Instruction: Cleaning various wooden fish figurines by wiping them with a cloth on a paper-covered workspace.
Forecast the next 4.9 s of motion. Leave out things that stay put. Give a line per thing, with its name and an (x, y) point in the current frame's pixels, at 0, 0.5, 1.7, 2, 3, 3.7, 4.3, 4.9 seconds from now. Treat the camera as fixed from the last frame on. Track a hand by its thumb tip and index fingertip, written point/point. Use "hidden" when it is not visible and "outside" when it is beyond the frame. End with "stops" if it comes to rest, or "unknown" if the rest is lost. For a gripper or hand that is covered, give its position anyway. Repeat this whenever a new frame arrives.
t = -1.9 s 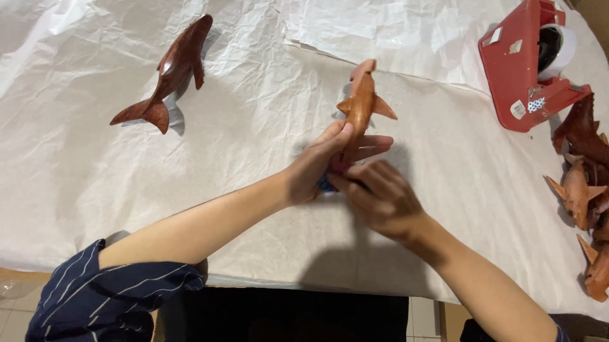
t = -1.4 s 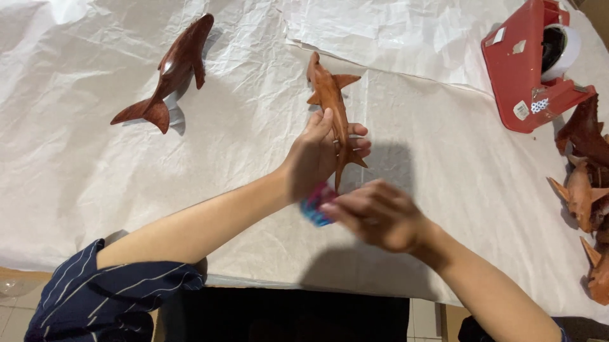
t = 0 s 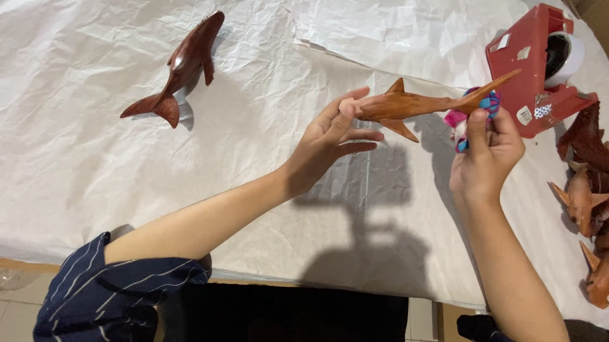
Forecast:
light brown wooden hammerhead shark: (411, 105) (390, 101) (391, 157) (399, 152) (359, 120) (372, 117) (381, 147) (368, 127)
blue and pink patterned cloth: (473, 114) (474, 98) (401, 139) (432, 121) (413, 147) (434, 126) (387, 130) (384, 143)
left hand: (351, 101)/(370, 89) (360, 118)/(356, 97) (381, 157)/(386, 132) (380, 160)/(381, 145) (333, 99)/(339, 101) (340, 100)/(338, 82) (369, 134)/(371, 114) (368, 137)/(375, 127)
right hand: (481, 112)/(478, 108) (488, 106)/(480, 104) (394, 144)/(401, 137) (437, 135)/(432, 124) (407, 159)/(405, 143) (437, 128)/(436, 118) (410, 136)/(402, 117) (399, 165)/(391, 140)

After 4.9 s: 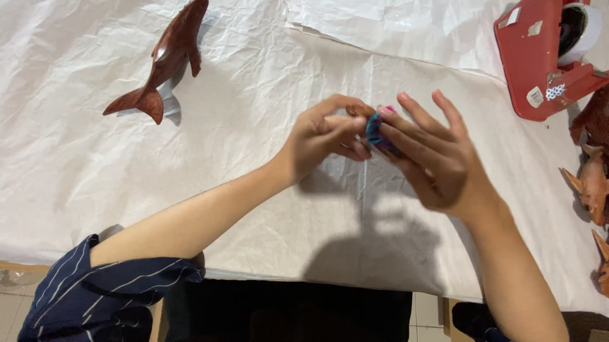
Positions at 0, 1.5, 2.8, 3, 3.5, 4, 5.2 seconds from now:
light brown wooden hammerhead shark: (363, 114) (358, 101) (367, 115) (372, 121) (369, 107) (368, 110) (358, 96)
blue and pink patterned cloth: (380, 131) (403, 119) (417, 124) (420, 129) (419, 129) (421, 143) (414, 110)
left hand: (362, 125)/(371, 113) (342, 96)/(330, 81) (370, 148)/(378, 117) (377, 159)/(385, 112) (365, 134)/(377, 112) (369, 134)/(383, 121) (349, 100)/(359, 94)
right hand: (396, 154)/(387, 128) (417, 127)/(410, 119) (417, 115)/(403, 124) (419, 115)/(403, 124) (465, 90)/(402, 105) (425, 119)/(416, 141) (421, 110)/(427, 113)

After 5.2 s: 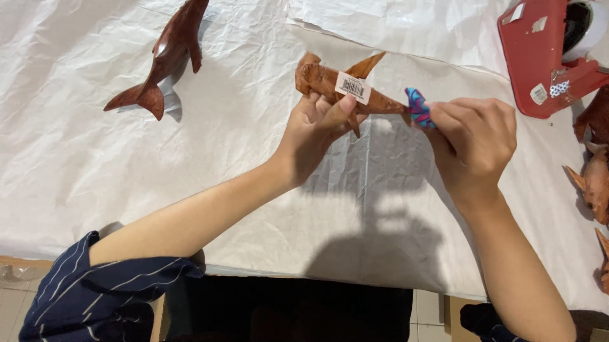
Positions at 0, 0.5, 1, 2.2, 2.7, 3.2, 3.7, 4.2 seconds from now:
light brown wooden hammerhead shark: (362, 95) (359, 105) (354, 102) (362, 117) (354, 123) (356, 129) (360, 116) (359, 121)
blue and pink patterned cloth: (419, 109) (401, 123) (375, 128) (407, 128) (373, 125) (376, 146) (376, 131) (394, 123)
left hand: (353, 99)/(362, 93) (361, 113)/(367, 142) (351, 98)/(351, 97) (361, 113)/(380, 101) (366, 134)/(386, 111) (354, 116)/(374, 120) (341, 84)/(378, 67) (332, 83)/(369, 63)
right hand: (426, 109)/(432, 112) (413, 125)/(411, 117) (391, 133)/(379, 122) (406, 132)/(414, 119) (386, 154)/(377, 126) (381, 154)/(371, 152) (380, 141)/(375, 132) (399, 129)/(395, 123)

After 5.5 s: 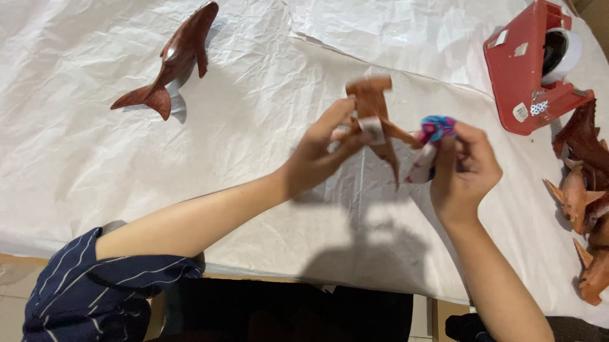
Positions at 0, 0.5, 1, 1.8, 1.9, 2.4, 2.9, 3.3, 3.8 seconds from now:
light brown wooden hammerhead shark: (375, 128) (380, 175) (366, 163) (369, 171) (373, 184) (345, 140) (355, 158) (357, 111) (362, 136)
blue and pink patterned cloth: (432, 141) (421, 137) (405, 132) (426, 137) (426, 126) (441, 128) (414, 141) (447, 115) (437, 114)
left hand: (368, 139)/(370, 108) (384, 161)/(396, 137) (368, 142)/(379, 136) (376, 158)/(388, 139) (380, 179)/(397, 156) (362, 116)/(374, 148) (374, 137)/(371, 164) (361, 116)/(379, 90) (364, 143)/(377, 124)
right hand: (443, 132)/(437, 124) (414, 144)/(423, 134) (404, 136)/(404, 130) (422, 130)/(423, 122) (435, 122)/(433, 120) (459, 111)/(463, 96) (407, 138)/(419, 136) (465, 114)/(474, 87) (443, 120)/(461, 99)

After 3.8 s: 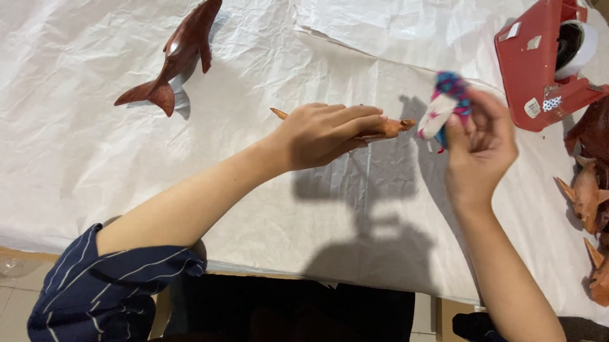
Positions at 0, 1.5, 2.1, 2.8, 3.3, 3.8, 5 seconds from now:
light brown wooden hammerhead shark: (366, 131) (365, 136) (372, 142) (368, 152) (422, 104) (374, 114) (375, 122)
blue and pink patterned cloth: (445, 108) (380, 133) (399, 143) (399, 158) (459, 131) (449, 121) hidden
left hand: (369, 138)/(382, 118) (368, 148)/(373, 123) (371, 149)/(372, 127) (378, 166)/(390, 116) (397, 175)/(359, 73) (381, 159)/(388, 111) (376, 139)/(386, 122)
right hand: (451, 115)/(471, 92) (374, 154)/(381, 121) (396, 141)/(394, 130) (376, 157)/(387, 142) (447, 119)/(459, 119) (450, 127)/(462, 92) (409, 137)/(392, 132)

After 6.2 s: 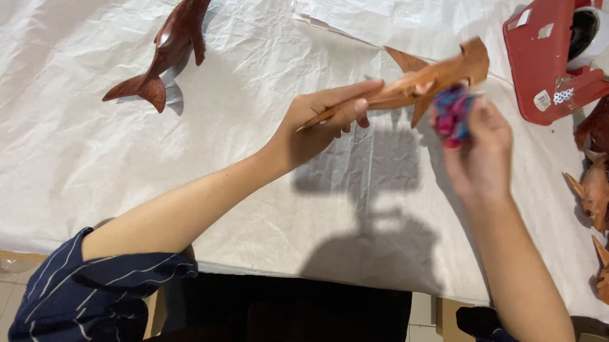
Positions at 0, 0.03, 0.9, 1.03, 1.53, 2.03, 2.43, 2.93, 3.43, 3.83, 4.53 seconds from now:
light brown wooden hammerhead shark: (407, 89) (409, 95) (407, 129) (408, 131) (399, 124) (397, 130) (397, 127) (403, 128) (402, 128) (409, 139) (410, 122)
blue and pink patterned cloth: (453, 114) (464, 116) (485, 128) (485, 127) (468, 125) (464, 135) (456, 144) (507, 119) (465, 136) (489, 139) (472, 115)
left hand: (362, 112)/(377, 89) (362, 116)/(378, 91) (368, 128)/(385, 133) (360, 119)/(386, 134) (357, 112)/(385, 135) (367, 135)/(366, 126) (366, 133)/(372, 120) (380, 141)/(359, 125) (357, 112)/(380, 130) (371, 145)/(388, 135) (369, 119)/(388, 119)
right hand: (477, 100)/(454, 93) (493, 97)/(465, 89) (448, 133)/(470, 116) (446, 134)/(471, 116) (441, 121)/(455, 106) (434, 133)/(446, 120) (440, 127)/(432, 117) (558, 103)/(517, 100) (447, 132)/(451, 113) (476, 131)/(479, 130) (482, 127)/(484, 73)

